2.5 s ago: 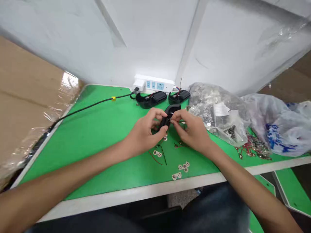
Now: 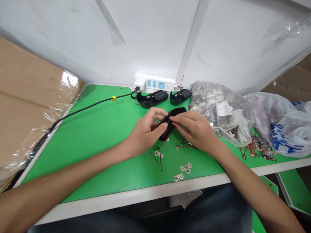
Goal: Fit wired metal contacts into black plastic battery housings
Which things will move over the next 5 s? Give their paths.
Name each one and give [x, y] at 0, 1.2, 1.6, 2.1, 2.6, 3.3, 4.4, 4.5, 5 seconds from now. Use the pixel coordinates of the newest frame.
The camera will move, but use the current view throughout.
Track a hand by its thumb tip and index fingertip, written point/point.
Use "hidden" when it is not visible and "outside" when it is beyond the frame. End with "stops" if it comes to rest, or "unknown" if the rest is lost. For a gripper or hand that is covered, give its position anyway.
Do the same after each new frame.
left hand: [169, 125]/[167, 117] [171, 126]/[170, 115] [173, 131]/[170, 115] [171, 133]/[170, 111] [172, 133]/[169, 112] [170, 131]/[170, 113] [171, 130]/[170, 114] [170, 130]/[170, 113] [170, 129]/[168, 112]
right hand: [176, 125]/[169, 121] [178, 121]/[174, 120] [178, 121]/[176, 120] [178, 122]/[176, 120] [177, 122]/[175, 121] [177, 123]/[173, 121] stops

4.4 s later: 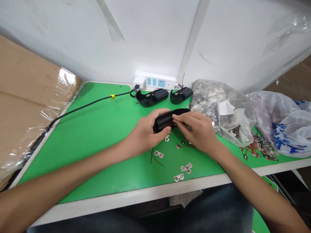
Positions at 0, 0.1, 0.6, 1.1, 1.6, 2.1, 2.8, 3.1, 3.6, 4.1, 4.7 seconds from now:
black plastic battery housing: [169, 120] [168, 120] [168, 119] [167, 119] [168, 117] [168, 118] [168, 120] [166, 125] [166, 123] [165, 121] [173, 125]
metal contact with red wire: [173, 119] [173, 119] [171, 119] [171, 118] [172, 118] [172, 119] [171, 120] [170, 124] [168, 126] [172, 121] [172, 128]
left hand: [171, 130]/[171, 112] [171, 129]/[170, 112] [170, 128]/[169, 111] [170, 127]/[168, 111] [169, 125]/[168, 110] [168, 126]/[168, 108] [166, 117]/[171, 108] [167, 118]/[171, 106] [169, 123]/[172, 106] [168, 119]/[165, 100] [174, 124]/[181, 120]
right hand: [177, 122]/[173, 120] [177, 122]/[172, 121] [175, 120]/[172, 121] [175, 121]/[171, 120] [175, 120]/[174, 121] [176, 121]/[174, 123] [175, 125]/[171, 125] [174, 130]/[168, 127] [170, 133]/[168, 133] [174, 127]/[177, 108] [173, 127]/[173, 105]

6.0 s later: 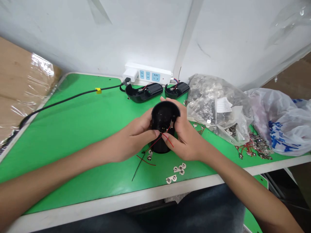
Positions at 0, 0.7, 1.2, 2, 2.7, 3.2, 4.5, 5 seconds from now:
left hand: [163, 132]/[172, 120] [165, 134]/[172, 127] [164, 134]/[169, 131] [166, 137]/[175, 123] [165, 136]/[174, 126] [164, 136]/[171, 127] [160, 135]/[166, 130] [161, 135]/[167, 127]
right hand: [161, 137]/[165, 101] [161, 136]/[164, 104] [162, 136]/[162, 106] [163, 134]/[161, 108] stops

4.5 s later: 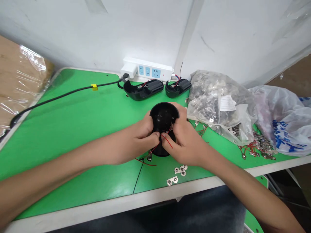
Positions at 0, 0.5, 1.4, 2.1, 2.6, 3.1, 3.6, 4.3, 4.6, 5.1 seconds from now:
black plastic battery housing: [163, 127] [163, 127] [163, 127] [166, 124] [161, 117] [164, 116] [152, 133] [150, 138] [153, 133] [162, 135]
metal contact with red wire: [161, 134] [161, 134] [162, 133] [167, 124] [163, 117] [166, 119] [156, 132] [151, 141] [153, 134] [158, 142]
left hand: [161, 135]/[167, 130] [161, 135]/[168, 126] [161, 133]/[166, 125] [161, 130]/[167, 117] [156, 120]/[163, 112] [161, 123]/[166, 101] [146, 104]/[167, 107] [140, 116]/[159, 109] [142, 108]/[159, 106] [145, 118]/[164, 114]

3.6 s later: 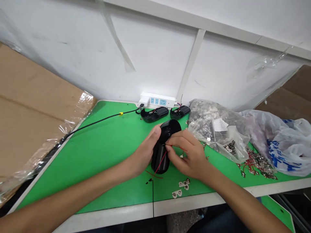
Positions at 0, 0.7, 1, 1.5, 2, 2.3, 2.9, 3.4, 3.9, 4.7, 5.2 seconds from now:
black plastic battery housing: [163, 146] [162, 149] [164, 145] [170, 147] [173, 146] [172, 146] [173, 148] stops
metal contact with red wire: [166, 145] [163, 150] [164, 146] [167, 152] [169, 156] stops
left hand: [160, 126]/[173, 127] [156, 133]/[168, 129] [157, 129]/[168, 127] [159, 135]/[171, 133] [166, 155]/[176, 139] [167, 155]/[176, 139] [165, 158]/[169, 148] [165, 155]/[171, 146] [167, 156]/[172, 149] stops
right hand: [170, 148]/[167, 147] [168, 157]/[159, 156] [169, 152]/[163, 148] [166, 154]/[171, 124] [170, 156]/[169, 133] [169, 157]/[168, 133] [168, 158]/[167, 137] [169, 156]/[167, 139] [170, 158]/[169, 139] [168, 159]/[167, 144] [168, 157]/[168, 141]

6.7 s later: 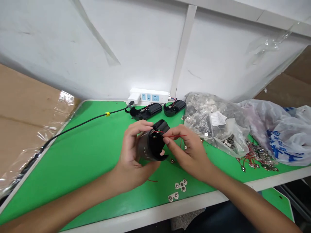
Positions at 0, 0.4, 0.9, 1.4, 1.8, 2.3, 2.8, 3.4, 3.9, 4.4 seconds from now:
black plastic battery housing: [153, 142] [152, 146] [153, 146] [153, 143] [153, 144] [153, 146] [153, 146] [154, 147] [147, 136] [166, 135]
metal contact with red wire: [163, 137] [162, 139] [163, 141] [162, 139] [162, 141] [161, 141] [161, 141] [161, 140] [159, 131] [166, 142]
left hand: [161, 154]/[151, 130] [162, 149]/[157, 123] [159, 155]/[159, 125] [160, 150]/[159, 128] [161, 150]/[159, 130] [160, 150]/[158, 131] [157, 150]/[159, 131] [158, 149]/[159, 131] [163, 142]/[150, 107] [165, 141]/[167, 136]
right hand: [167, 140]/[165, 139] [164, 143]/[164, 142] [165, 143]/[164, 146] [163, 142]/[164, 144] [163, 143]/[164, 146] [162, 143]/[163, 147] [161, 143]/[161, 147] [162, 142]/[166, 147] [166, 138]/[165, 136] [169, 143]/[165, 129]

